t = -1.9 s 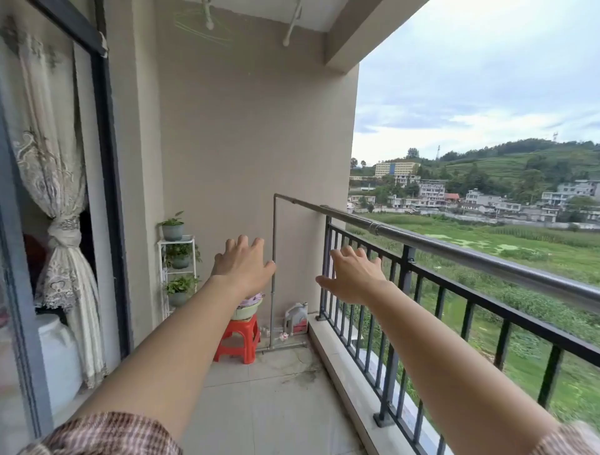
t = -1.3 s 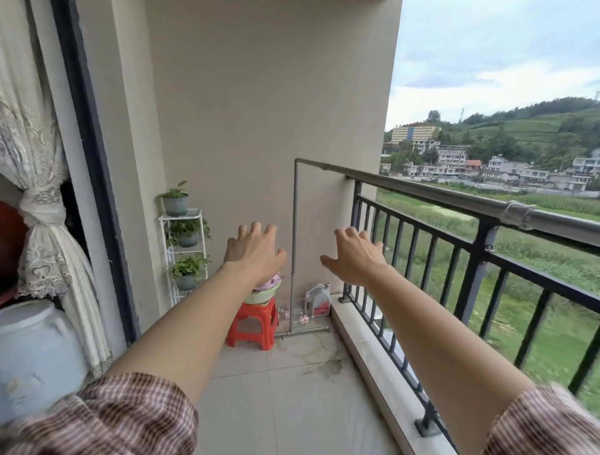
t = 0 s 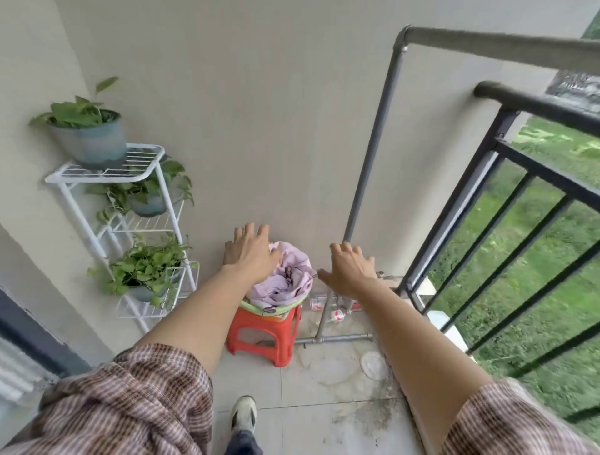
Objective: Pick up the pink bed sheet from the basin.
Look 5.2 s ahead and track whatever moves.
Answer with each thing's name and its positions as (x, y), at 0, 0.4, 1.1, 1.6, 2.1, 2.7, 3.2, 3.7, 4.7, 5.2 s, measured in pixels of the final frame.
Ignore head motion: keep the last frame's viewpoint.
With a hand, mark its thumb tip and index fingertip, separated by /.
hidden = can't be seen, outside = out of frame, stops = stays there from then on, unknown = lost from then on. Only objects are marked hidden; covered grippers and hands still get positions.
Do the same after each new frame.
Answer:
pink patterned bed sheet: (281, 279) (281, 279) (281, 279) (272, 274) (274, 241) (268, 189) (267, 199) (260, 183) (276, 149) (282, 180)
left hand: (277, 244)/(264, 228) (259, 225)/(254, 219) (268, 274)/(273, 266) (290, 267)/(290, 270) (274, 213)/(275, 215) (240, 118)/(245, 119) (249, 150)/(247, 157) (265, 123)/(261, 133) (253, 110)/(261, 98) (258, 136)/(259, 145)
right hand: (316, 270)/(332, 250) (288, 236)/(298, 230) (298, 271)/(303, 264) (298, 270)/(297, 270) (298, 227)/(299, 231) (278, 165)/(285, 158) (300, 152)/(292, 153) (270, 161)/(281, 165) (300, 100)/(300, 92) (340, 116)/(349, 97)

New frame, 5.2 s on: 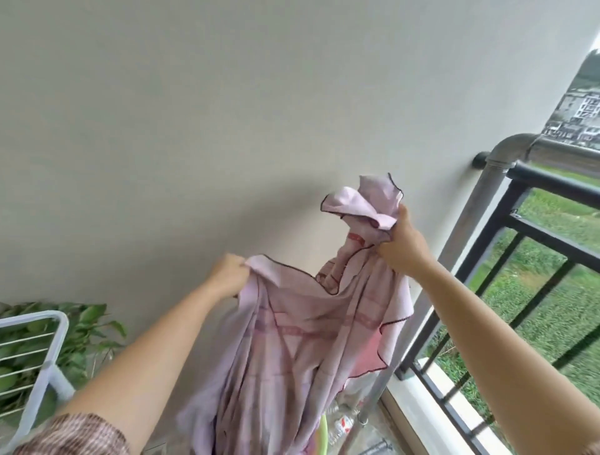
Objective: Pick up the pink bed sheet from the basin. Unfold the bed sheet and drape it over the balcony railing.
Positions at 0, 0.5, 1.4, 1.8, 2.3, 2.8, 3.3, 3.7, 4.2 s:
pink patterned bed sheet: (300, 342) (278, 323) (308, 310) (288, 328) (307, 292) (371, 164) outside outside outside
left hand: (246, 272)/(249, 286) (303, 215)/(318, 192) (284, 306)/(270, 308) (299, 214)/(312, 211) (275, 292)/(263, 238) (311, 275)/(280, 258) outside unknown
right hand: (384, 243)/(387, 211) (312, 246)/(312, 235) (361, 212)/(350, 205) (311, 268)/(300, 234) (329, 206)/(329, 168) outside outside unknown

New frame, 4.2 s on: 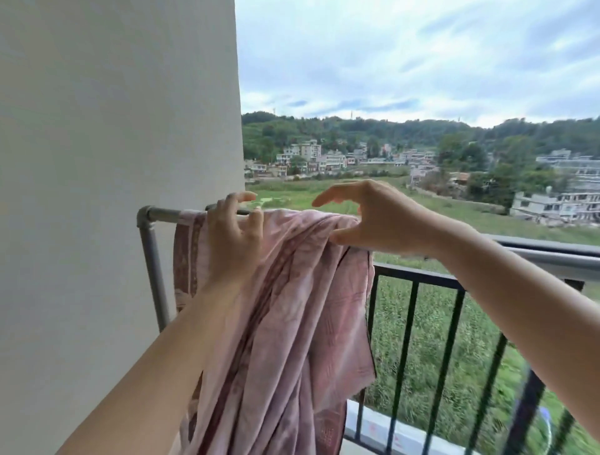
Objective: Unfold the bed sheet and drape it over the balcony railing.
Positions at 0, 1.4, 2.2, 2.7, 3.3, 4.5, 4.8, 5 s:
pink patterned bed sheet: (281, 324) (314, 325) (296, 348) (316, 335) (296, 347) (442, 363) (485, 379) (521, 401)
left hand: (257, 208)/(256, 197) (297, 205)/(296, 218) (248, 178)/(258, 185) (261, 200)/(257, 215) (175, 200)/(181, 211) (378, 224)/(352, 230) (485, 237)/(460, 250) (507, 229)/(486, 236)
right hand: (330, 233)/(307, 196) (405, 191)/(393, 184) (389, 185)/(369, 216) (454, 235)/(456, 244) (372, 261)/(374, 228) outside outside outside

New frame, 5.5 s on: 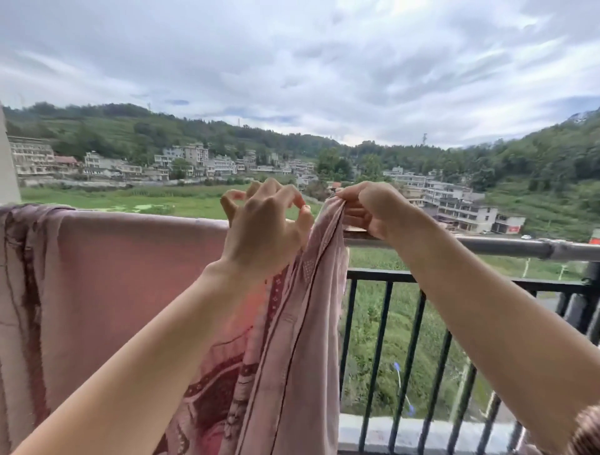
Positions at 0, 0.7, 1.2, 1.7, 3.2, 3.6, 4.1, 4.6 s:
pink patterned bed sheet: (173, 296) (351, 360) (506, 400) outside outside outside outside outside
left hand: (310, 203)/(302, 203) (493, 269)/(492, 280) (551, 243)/(592, 233) outside outside outside outside outside
right hand: (341, 197)/(332, 200) (476, 211)/(471, 224) (507, 239)/(499, 212) (515, 224)/(512, 226) (594, 241)/(597, 240) outside outside outside

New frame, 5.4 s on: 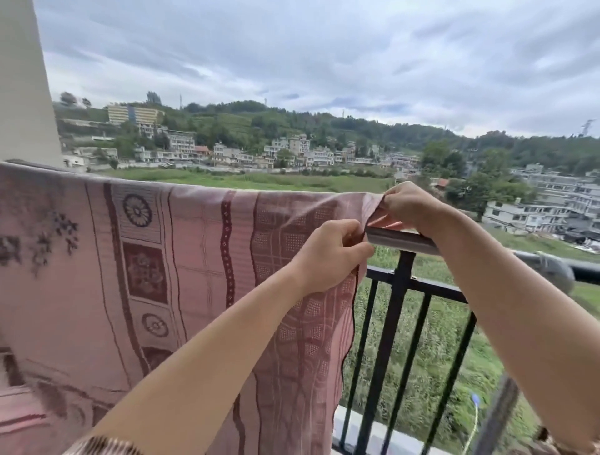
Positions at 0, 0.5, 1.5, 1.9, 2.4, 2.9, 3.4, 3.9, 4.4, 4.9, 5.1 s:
pink patterned bed sheet: (164, 305) (221, 323) (163, 312) (163, 312) (163, 312) (163, 312) outside outside outside outside outside
left hand: (372, 244)/(358, 254) (444, 322)/(429, 319) (63, 279)/(73, 276) outside outside outside outside outside outside outside outside
right hand: (376, 213)/(368, 219) (435, 225)/(422, 222) (117, 243)/(106, 231) outside outside outside outside outside outside outside outside

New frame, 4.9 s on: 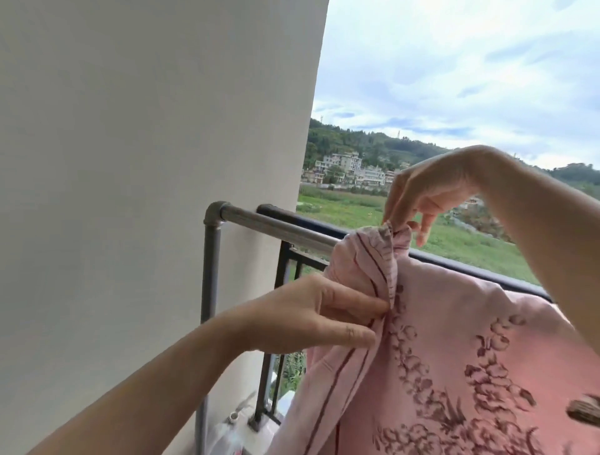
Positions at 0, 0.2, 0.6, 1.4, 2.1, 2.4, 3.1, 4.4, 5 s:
pink patterned bed sheet: (431, 361) (430, 367) (440, 378) outside outside outside (550, 416) (280, 343) (352, 447)
left hand: (363, 334)/(381, 306) (309, 270)/(314, 283) (347, 299)/(346, 309) outside (474, 383)/(508, 445) (475, 364)/(476, 372) (475, 276)/(441, 282) (178, 210)/(188, 222) (195, 273)/(198, 273)
right hand: (403, 235)/(393, 240) (367, 212)/(372, 237) (364, 244)/(348, 251) outside (560, 294)/(545, 285) (569, 289)/(550, 291) (461, 170)/(460, 178) (231, 205)/(257, 215) (288, 235)/(300, 238)

